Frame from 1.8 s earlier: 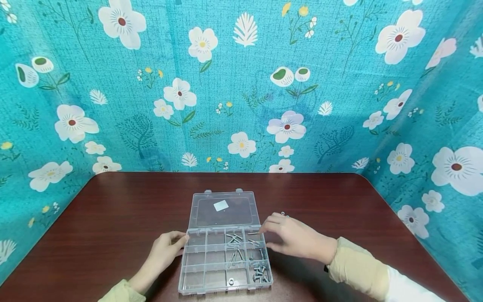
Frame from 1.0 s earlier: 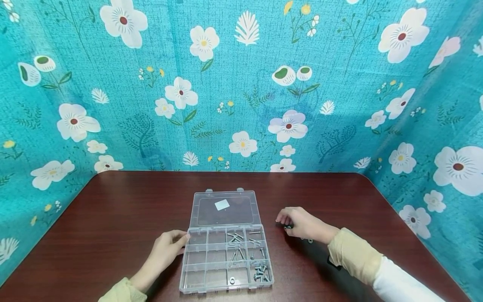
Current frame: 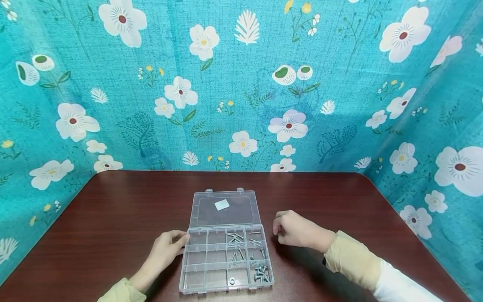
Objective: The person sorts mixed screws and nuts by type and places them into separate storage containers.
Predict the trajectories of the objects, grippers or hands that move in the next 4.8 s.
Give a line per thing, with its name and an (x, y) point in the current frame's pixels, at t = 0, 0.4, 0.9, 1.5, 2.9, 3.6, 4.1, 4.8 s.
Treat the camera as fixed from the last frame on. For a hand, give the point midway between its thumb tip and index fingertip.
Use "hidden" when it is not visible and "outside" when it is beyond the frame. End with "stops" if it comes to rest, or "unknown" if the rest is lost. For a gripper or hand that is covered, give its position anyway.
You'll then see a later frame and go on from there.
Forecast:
small silver hex nut: (278, 234) (252, 256) (241, 277) (246, 280) stops
small silver hex nut: (277, 221) (277, 221) (277, 221) hidden (274, 224) (257, 248) (239, 275) hidden
right hand: (281, 236) (257, 255) (246, 277) (260, 237) (280, 226) (261, 247) (244, 275) (261, 248)

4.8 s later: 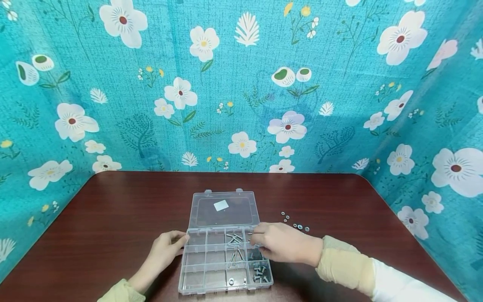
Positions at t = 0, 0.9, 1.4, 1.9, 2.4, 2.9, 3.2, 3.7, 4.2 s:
small silver hex nut: (283, 213) (283, 213) (282, 214) (280, 219) (258, 242) (239, 272) (230, 275) stops
right hand: (260, 248) (283, 214) (286, 216) (282, 222) (262, 243) (245, 273) (248, 265) (272, 238) (287, 223)

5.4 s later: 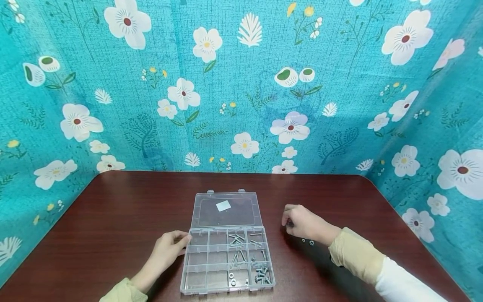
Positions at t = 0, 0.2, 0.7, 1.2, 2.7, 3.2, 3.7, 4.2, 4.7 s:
small silver hex nut: (288, 224) (279, 228) (249, 254) (240, 282) stops
small silver hex nut: (288, 223) (288, 223) (288, 223) (288, 223) hidden (287, 222) (283, 229) (257, 254) (242, 273)
right hand: (291, 227) (283, 230) (253, 255) (246, 277) (288, 221) (292, 224) (287, 232) (262, 255) (246, 274)

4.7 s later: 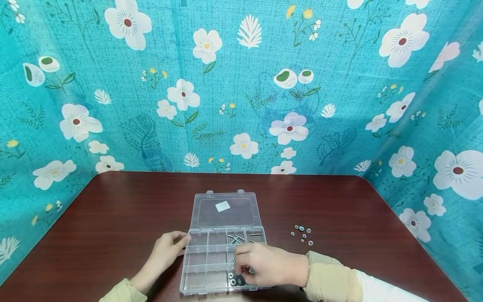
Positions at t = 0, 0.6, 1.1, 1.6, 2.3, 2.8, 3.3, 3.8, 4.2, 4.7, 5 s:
small silver hex nut: (293, 234) (293, 234) (293, 234) (293, 234) (291, 240) (266, 258) (243, 276) stops
right hand: (246, 274) (261, 272) (282, 249) (294, 237) (294, 243) (269, 260) (247, 276) (257, 271) (278, 241) (292, 220) (299, 221)

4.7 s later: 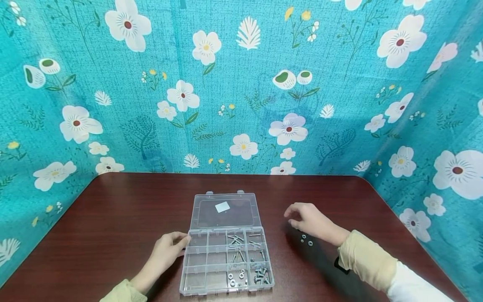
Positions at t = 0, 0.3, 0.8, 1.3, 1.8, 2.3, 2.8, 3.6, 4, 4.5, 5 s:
large silver hex nut: (301, 229) (301, 229) (301, 228) (296, 233) (271, 246) (241, 274) (237, 278) stops
small silver hex nut: (296, 227) (296, 227) (296, 227) (296, 227) (296, 227) (296, 227) (296, 227) (296, 227) (296, 227) (293, 231) (270, 247)
right hand: (292, 220) (299, 221) (303, 230) (299, 234) (274, 246) (246, 274) (258, 269) (290, 230) (296, 229) (297, 233) (274, 248)

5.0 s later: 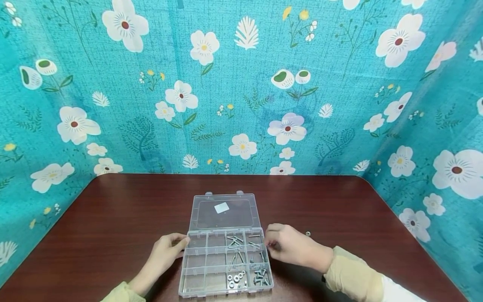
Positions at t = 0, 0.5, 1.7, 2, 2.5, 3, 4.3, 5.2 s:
small silver hex nut: (269, 247) (244, 279) (244, 274) (244, 274) (244, 274) (244, 274) (244, 274) hidden
small silver hex nut: (308, 233) (308, 233) hidden hidden hidden (306, 232) (264, 245) (235, 277)
right hand: (273, 248) (249, 280) (283, 254) (292, 243) (304, 232) (310, 233) (267, 248) (251, 271)

